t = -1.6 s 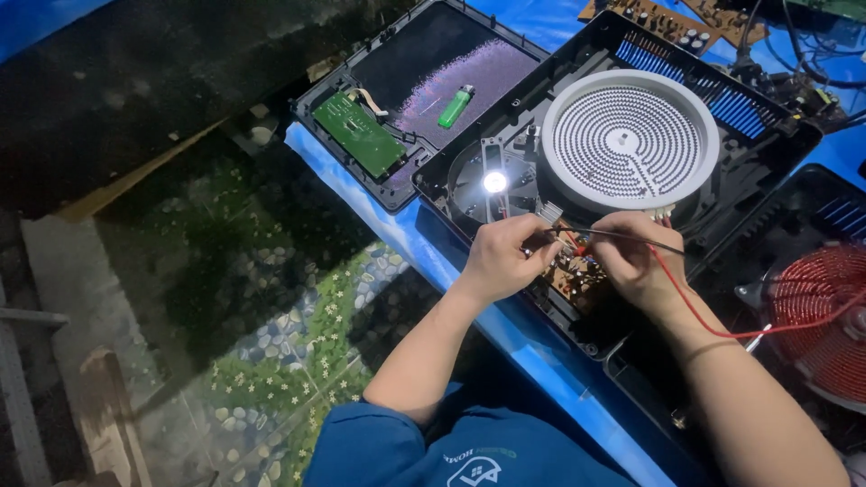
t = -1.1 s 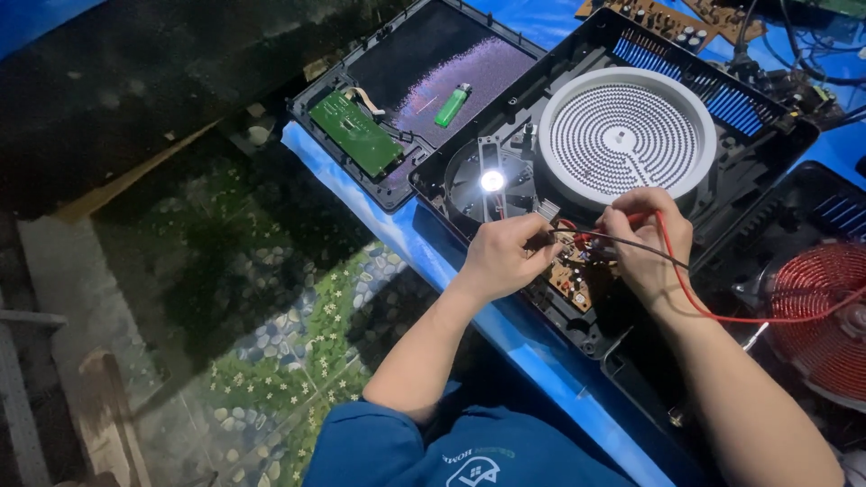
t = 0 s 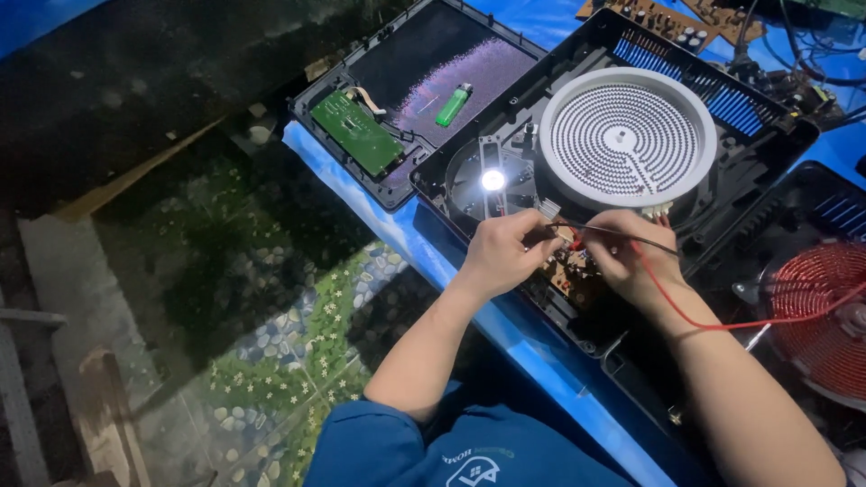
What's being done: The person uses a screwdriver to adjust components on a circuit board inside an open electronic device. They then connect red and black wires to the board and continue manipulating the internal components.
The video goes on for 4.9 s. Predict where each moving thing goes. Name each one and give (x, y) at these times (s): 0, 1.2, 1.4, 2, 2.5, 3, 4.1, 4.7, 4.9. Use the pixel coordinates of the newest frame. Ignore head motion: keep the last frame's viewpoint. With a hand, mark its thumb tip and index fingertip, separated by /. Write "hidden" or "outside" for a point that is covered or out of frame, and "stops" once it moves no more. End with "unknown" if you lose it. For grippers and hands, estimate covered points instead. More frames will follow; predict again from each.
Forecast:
red multimeter probe with lead: (629, 243) (611, 253) (611, 253) (610, 249) (622, 246) (617, 253) (626, 251) (612, 251) (611, 247)
right hand: (585, 236)/(581, 225) (573, 234)/(570, 233) (573, 234)/(566, 238) (576, 238)/(571, 238) (587, 236)/(578, 227) (576, 240)/(567, 234) (592, 239)/(581, 228) (578, 246)/(567, 231) (580, 244)/(569, 231)

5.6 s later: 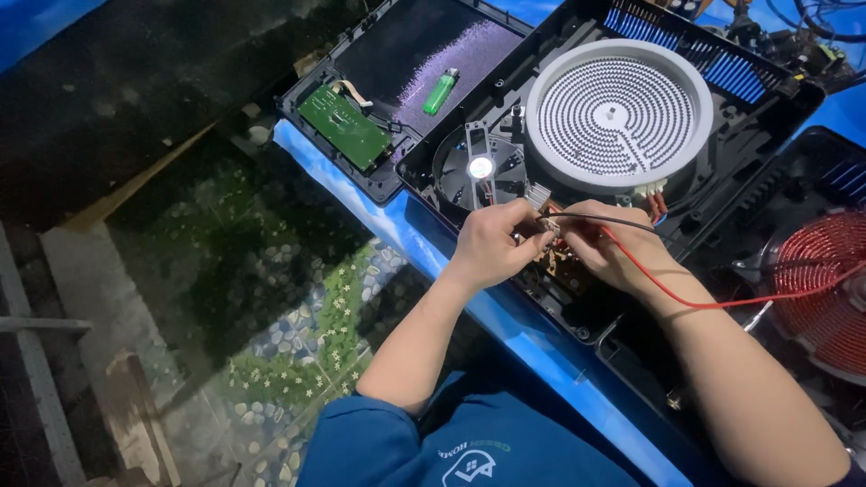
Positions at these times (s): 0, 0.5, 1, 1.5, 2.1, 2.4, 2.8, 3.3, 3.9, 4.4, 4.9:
right hand: (571, 225)/(557, 215) (566, 227)/(555, 218) (557, 234)/(551, 223) (562, 236)/(552, 226) (563, 232)/(555, 225) (566, 235)/(557, 224) (567, 236)/(555, 224) (562, 236)/(548, 230) (567, 237)/(554, 222) (571, 236)/(558, 225) (573, 229)/(562, 228)

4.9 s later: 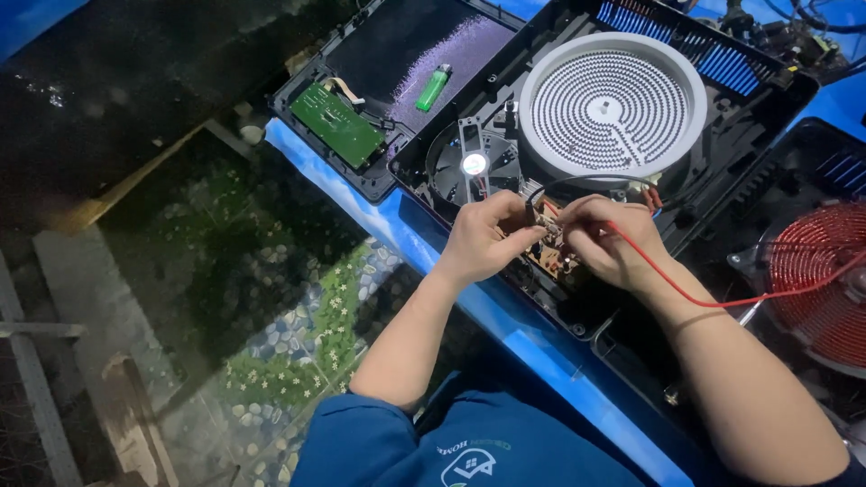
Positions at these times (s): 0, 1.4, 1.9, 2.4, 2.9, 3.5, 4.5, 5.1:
black multimeter probe with lead: (525, 210) (531, 224) (533, 219) (532, 222) (533, 223) (531, 213) (535, 218) (542, 229)
red multimeter probe with lead: (608, 226) (615, 228) (619, 216) (604, 232) (598, 235) (618, 209) (615, 208) (610, 210)
left hand: (544, 229)/(536, 225) (553, 234)/(550, 226) (558, 235)/(552, 223) (549, 234)/(544, 231) (549, 235)/(546, 230) (552, 227)/(548, 220) (558, 235)/(555, 221) (558, 242)/(557, 230)
right hand: (568, 225)/(557, 224) (577, 224)/(559, 215) (584, 212)/(567, 208) (567, 227)/(554, 222) (561, 230)/(547, 220) (581, 211)/(569, 201) stops

